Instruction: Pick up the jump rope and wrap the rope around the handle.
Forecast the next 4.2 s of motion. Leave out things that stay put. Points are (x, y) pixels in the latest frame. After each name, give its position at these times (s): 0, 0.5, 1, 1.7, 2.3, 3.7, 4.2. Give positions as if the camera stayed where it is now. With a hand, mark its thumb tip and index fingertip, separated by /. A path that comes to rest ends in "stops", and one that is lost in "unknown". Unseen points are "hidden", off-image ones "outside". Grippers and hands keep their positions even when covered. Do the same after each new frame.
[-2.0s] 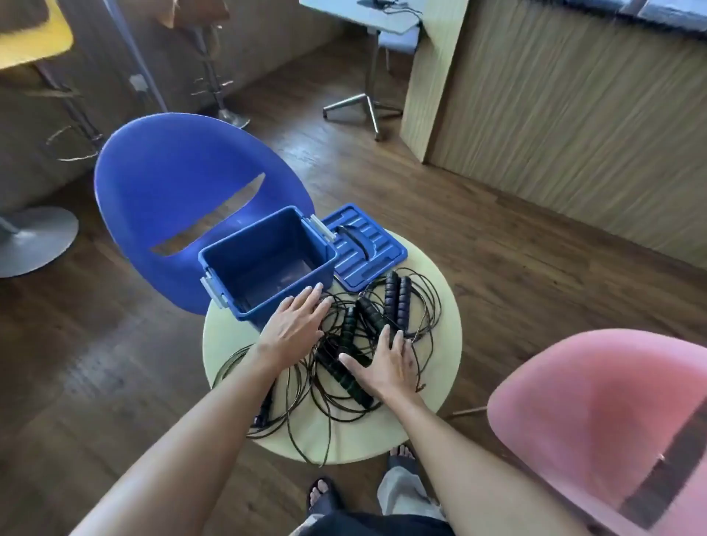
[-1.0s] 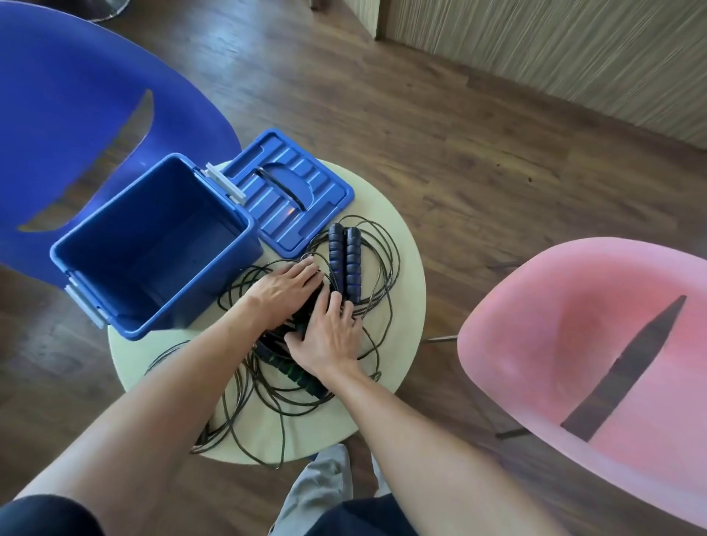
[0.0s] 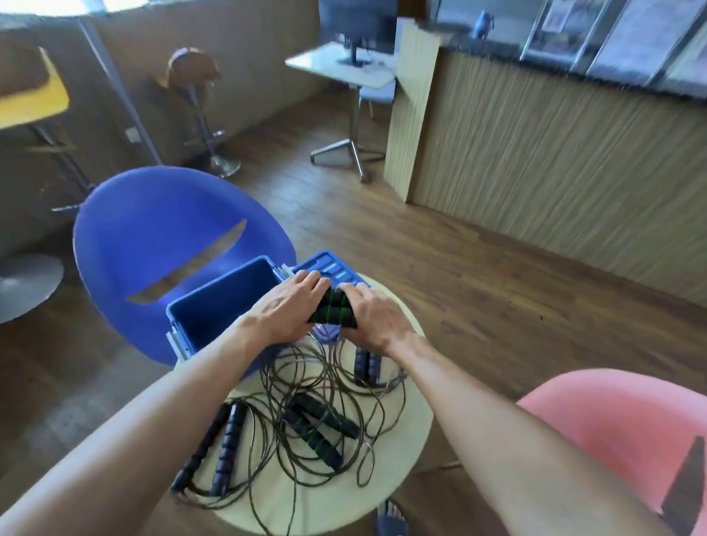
black jump rope with green-ringed handles: (333, 308) (312, 249) (317, 219) (330, 207) (317, 196) (343, 280) (326, 267)
left hand: (317, 322)/(323, 291) (296, 263)/(298, 234) (280, 251)/(266, 265) (277, 256)/(299, 281) (346, 244)/(342, 243) (338, 257)/(330, 275) (338, 275)/(362, 293)
right hand: (335, 325)/(342, 289) (334, 254)/(327, 231) (338, 222)/(330, 205) (323, 232)/(346, 222) (316, 231)/(331, 223) (360, 276)/(352, 241) (336, 282)/(350, 261)

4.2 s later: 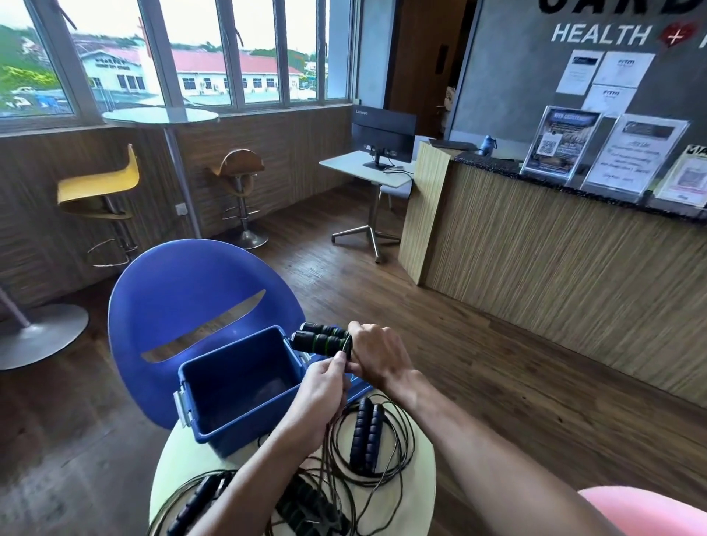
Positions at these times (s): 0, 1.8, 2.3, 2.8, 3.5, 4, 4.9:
black jump rope with green-ringed handles: (331, 343) hidden (321, 371) (334, 331) (325, 325) (327, 321) (321, 310)

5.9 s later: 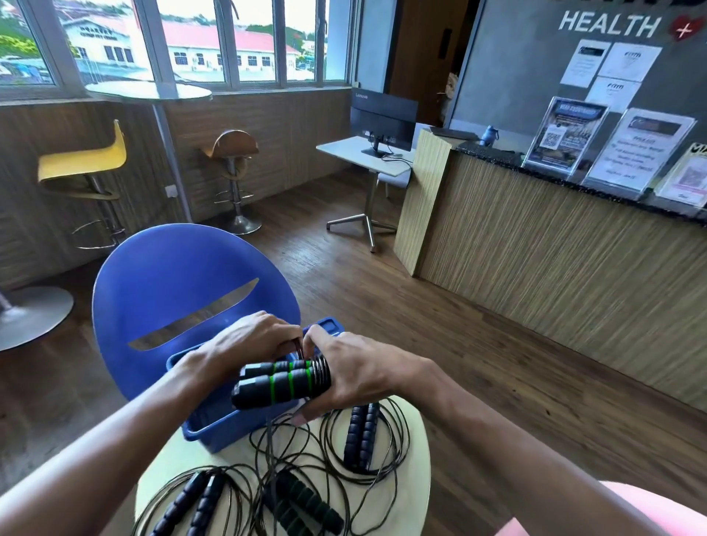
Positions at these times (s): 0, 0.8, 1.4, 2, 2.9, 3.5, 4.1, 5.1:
black jump rope with green-ringed handles: (297, 381) (315, 332) (313, 303) (305, 307) (312, 287) (312, 284) (290, 337) (271, 384)
left hand: (303, 343)/(287, 346) (328, 355)/(308, 369) (305, 341)/(316, 379) (298, 343)/(306, 371) (258, 363)/(284, 303) (284, 347)/(303, 355) (284, 337)/(283, 334) (268, 317)/(249, 313)
right hand: (294, 425)/(312, 360) (306, 344)/(311, 309) (305, 319)/(312, 277) (303, 319)/(322, 304) (317, 304)/(330, 286) (311, 310)/(319, 289) (277, 373)/(297, 347) (276, 410)/(301, 384)

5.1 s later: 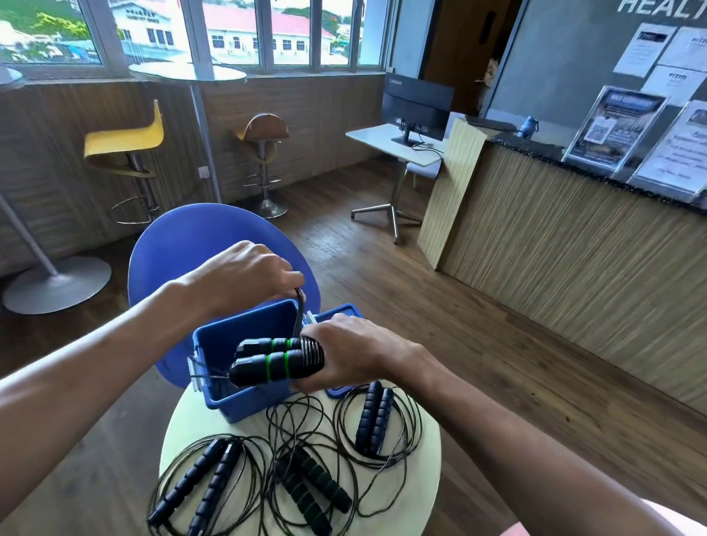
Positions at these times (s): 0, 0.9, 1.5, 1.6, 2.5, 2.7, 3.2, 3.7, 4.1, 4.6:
black jump rope with green-ringed handles: (291, 360) (338, 290) (352, 299) (350, 296) (343, 291) (345, 286) (328, 305) (328, 353) (343, 328) (358, 279)
left hand: (290, 295)/(273, 290) (346, 316)/(355, 364) (337, 301)/(342, 334) (338, 300)/(343, 334) (346, 316)/(336, 354) (331, 322)/(319, 356) (320, 335)/(326, 344) (341, 320)/(320, 310) (328, 287)/(335, 289) (362, 311)/(355, 358)
right hand: (294, 386)/(319, 363) (333, 305)/(330, 246) (348, 313)/(369, 284) (343, 311)/(367, 295) (332, 307)/(352, 288) (333, 305)/(351, 286) (320, 342)/(334, 317) (319, 389)/(345, 362) (337, 348)/(337, 299) (351, 293)/(358, 238)

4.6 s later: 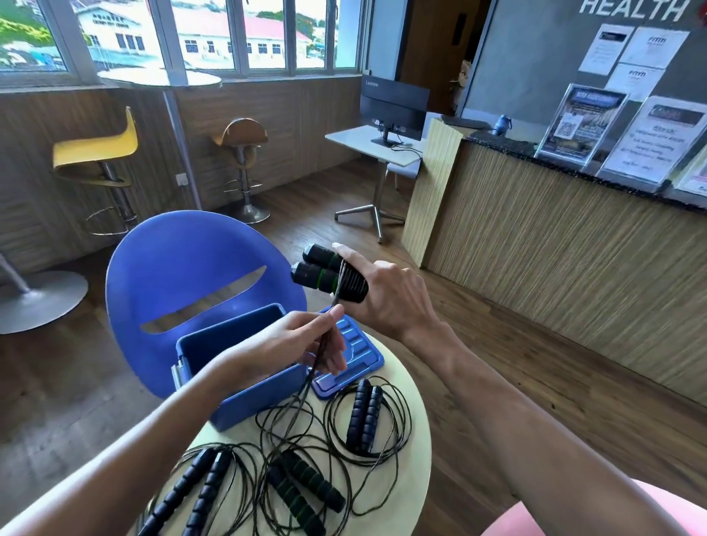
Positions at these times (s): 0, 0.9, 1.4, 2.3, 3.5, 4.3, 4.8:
black jump rope with green-ringed handles: (338, 279) (344, 278) (343, 279) (336, 283) (327, 332) (337, 307) (347, 297)
left hand: (342, 309)/(338, 355) (341, 321)/(340, 334) (333, 316)/(348, 326) (323, 302)/(333, 327) (308, 302)/(296, 304) (297, 294)/(287, 309) (330, 313)/(334, 322)
right hand: (332, 293)/(337, 238) (335, 295)/(349, 251) (338, 291)/(351, 255) (327, 296)/(348, 276) (317, 363)/(323, 337) (337, 323)/(330, 271) (342, 307)/(349, 258)

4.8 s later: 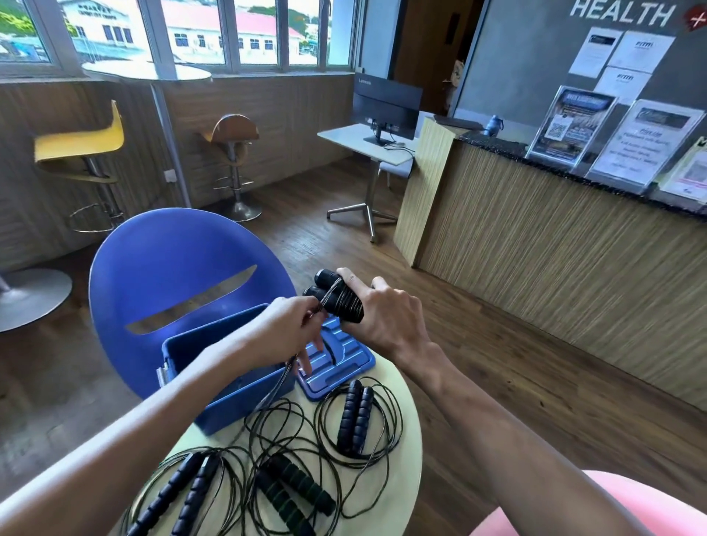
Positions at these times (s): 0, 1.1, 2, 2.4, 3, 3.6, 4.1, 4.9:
black jump rope with green-ringed handles: (339, 300) (344, 311) (328, 302) (321, 333) (328, 342) (341, 307) (350, 304) (344, 309)
left hand: (322, 315)/(325, 325) (333, 281)/(338, 313) (307, 331)/(309, 338) (292, 317)/(299, 314) (280, 312)/(287, 320) (336, 337)/(348, 354) (324, 306)/(337, 331) (320, 328)/(322, 356)
right hand: (333, 310)/(341, 259) (331, 332)/(348, 298) (317, 329)/(326, 292) (316, 367)/(310, 330) (324, 365)/(309, 305) (332, 321)/(339, 267) (344, 318)/(356, 268) (331, 328)/(349, 305)

